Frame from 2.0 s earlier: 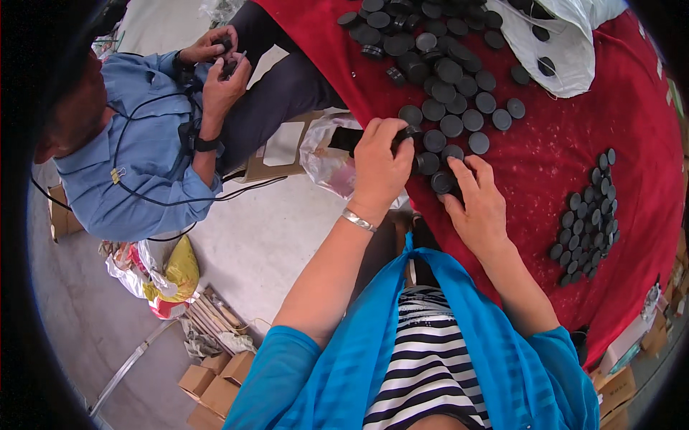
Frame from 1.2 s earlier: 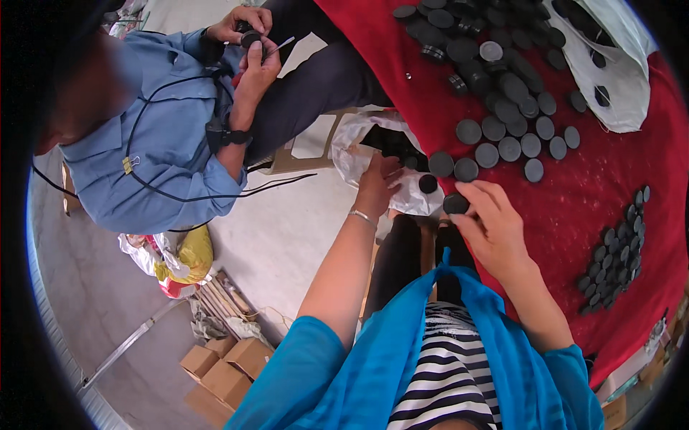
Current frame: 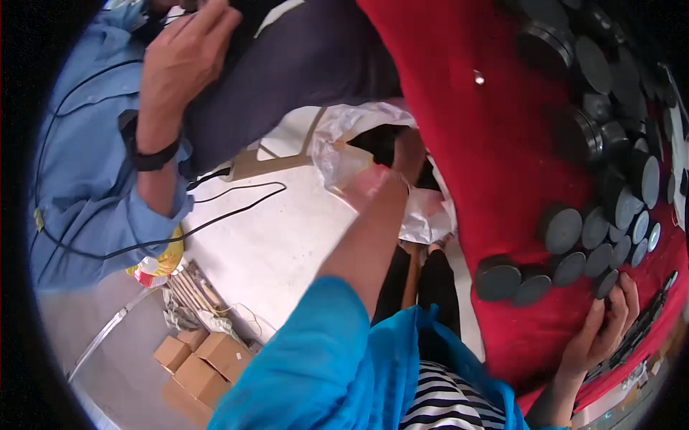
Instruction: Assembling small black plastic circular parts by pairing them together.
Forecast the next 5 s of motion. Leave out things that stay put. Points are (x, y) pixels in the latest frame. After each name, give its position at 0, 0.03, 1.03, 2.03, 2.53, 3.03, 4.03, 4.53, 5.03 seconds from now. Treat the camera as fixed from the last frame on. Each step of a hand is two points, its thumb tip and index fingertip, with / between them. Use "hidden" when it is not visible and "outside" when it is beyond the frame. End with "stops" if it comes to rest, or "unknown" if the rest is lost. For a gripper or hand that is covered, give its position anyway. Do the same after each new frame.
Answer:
white woven sack with red print, holding black parts: (379, 170) (379, 170) (392, 162) (388, 176) (395, 179) (385, 210) (398, 181) (396, 197) (396, 197)
left hand: (422, 133)/(424, 136) (420, 146)/(421, 149) (331, 144)/(332, 148) (338, 173)/(338, 183) (362, 113)/(340, 98) (366, 162)/(351, 164) (355, 216)/(335, 183) (339, 204)/(338, 173) (315, 263)/(312, 241)
right hand: (602, 303)/(610, 285) (603, 302)/(610, 285) (448, 200)/(455, 209) unknown

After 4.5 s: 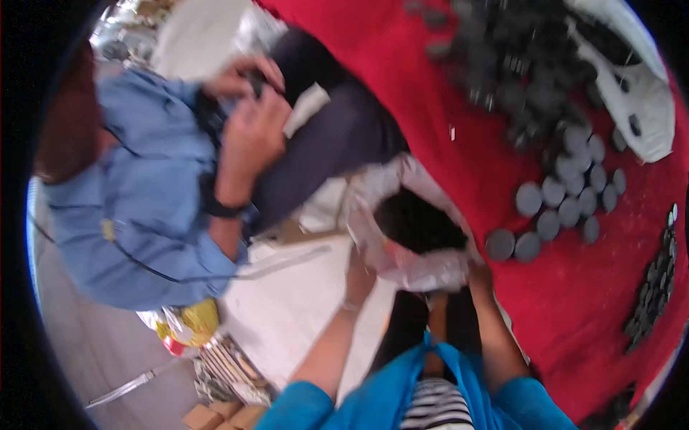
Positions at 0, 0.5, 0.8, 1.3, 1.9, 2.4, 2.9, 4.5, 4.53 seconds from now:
left hand: (368, 267)/(363, 242) (355, 319)/(350, 301) (335, 310)/(330, 295) (356, 344)/(350, 332) (409, 288)/(399, 265) (429, 136)/(398, 115) (403, 113)/(378, 93) unknown
right hand: (471, 261)/(479, 260) (405, 322)/(403, 304) (533, 277)/(530, 256) (553, 294)/(554, 274) (572, 223)/(587, 197) (592, 209)/(594, 197) unknown

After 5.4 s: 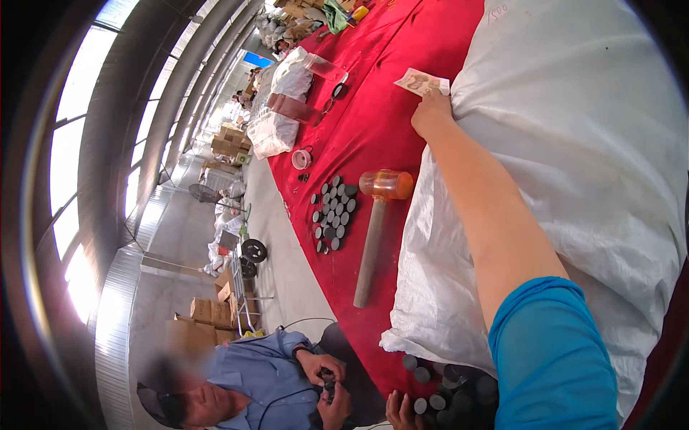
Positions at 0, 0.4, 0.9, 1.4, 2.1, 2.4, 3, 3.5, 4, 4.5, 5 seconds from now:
paper banknote: (422, 83) (150, 270) hidden outside outside outside outside outside outside outside (268, 360)
left hand: (419, 411)/(408, 395) (422, 405)/(407, 388) (430, 383)/(414, 370) outside outside outside outside outside outside outside/(317, 424) (280, 366)/(281, 362)
right hand: (421, 118)/(427, 115) (425, 120)/(427, 119) (559, 365)/(556, 299) outside outside outside outside outside outside outside (594, 420)/(609, 402)

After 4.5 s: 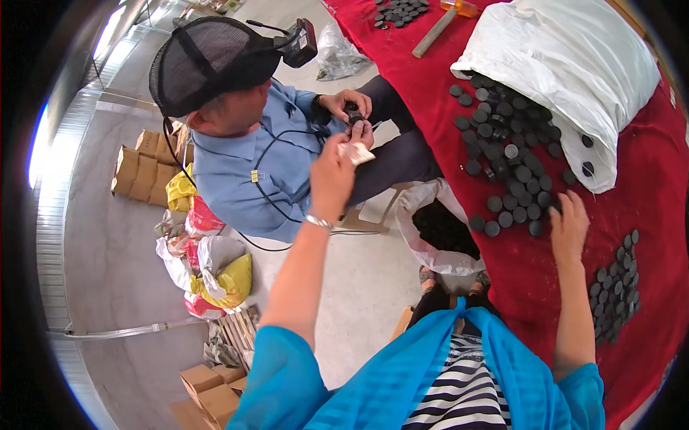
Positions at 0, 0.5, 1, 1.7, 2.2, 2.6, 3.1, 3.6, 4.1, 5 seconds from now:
paper banknote: (356, 153) (284, 101) hidden hidden hidden hidden hidden hidden hidden hidden
left hand: (346, 153)/(349, 145) (290, 113)/(291, 111) (289, 121)/(289, 121) (287, 110)/(282, 115) (290, 103)/(289, 100) (283, 111)/(281, 112) (291, 115)/(284, 116) (290, 102)/(288, 101) (299, 130)/(291, 125) (480, 251)/(475, 210)
right hand: (556, 212)/(563, 196) (575, 225)/(586, 209) (578, 227)/(588, 211) stops

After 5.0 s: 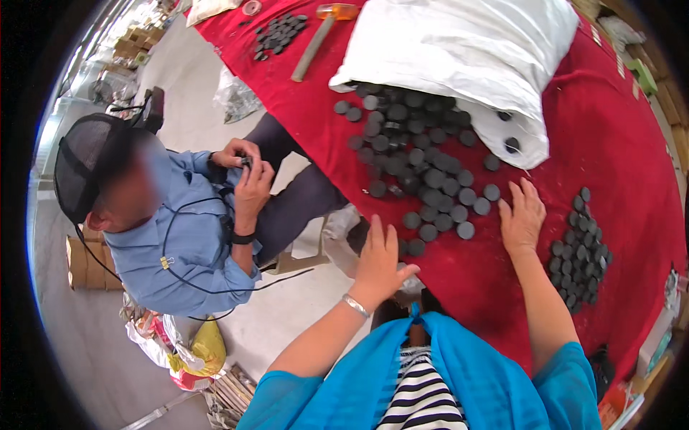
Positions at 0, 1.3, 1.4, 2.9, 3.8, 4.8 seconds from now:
black plastic round part: (402, 248) (397, 251) (398, 252) (408, 282) (386, 271) (390, 243)
black plastic round part: hidden (463, 229) (463, 229) (463, 229) (463, 229) (436, 240)
left hand: (410, 268)/(390, 228) (400, 260)/(395, 244) (400, 259)/(396, 246) (394, 286)/(398, 282) (371, 274)/(379, 278) (396, 249)/(392, 235)
right hand: (502, 204)/(514, 183) (441, 257)/(438, 237) (434, 262)/(430, 241) (424, 324)/(415, 286) (439, 296)/(433, 278) (435, 248)/(434, 222)

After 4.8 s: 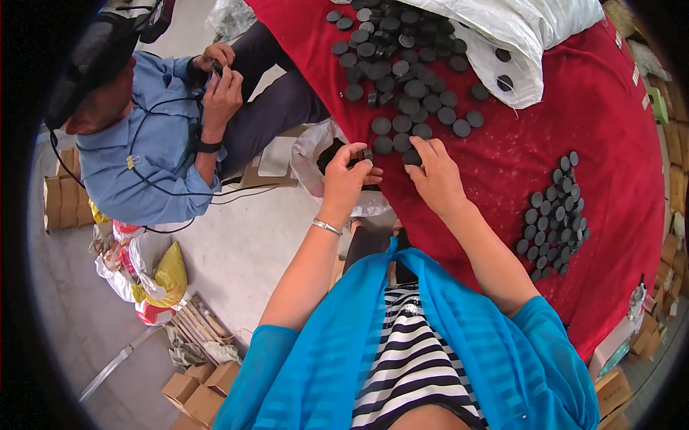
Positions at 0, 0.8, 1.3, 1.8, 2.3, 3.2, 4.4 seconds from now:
black plastic round part: (382, 144) (382, 144) (372, 140) (361, 135) (357, 134) hidden hidden
black plastic round part: (412, 157) (364, 168) hidden hidden hidden hidden hidden
black plastic round part: hidden hidden hidden (429, 111) (421, 96) (395, 137) (391, 172)
left hand: (369, 162)/(367, 148) (342, 176)/(338, 167) (376, 157)/(365, 131) (366, 144)/(362, 128) (362, 143)/(357, 128) (378, 142)/(379, 127) (381, 183)/(383, 171)
right hand: (410, 168)/(413, 141) (378, 183)/(374, 157) (410, 142)/(426, 105) (415, 120)/(421, 103) (417, 101)/(420, 85) (400, 156)/(389, 121) (398, 187)/(391, 158)

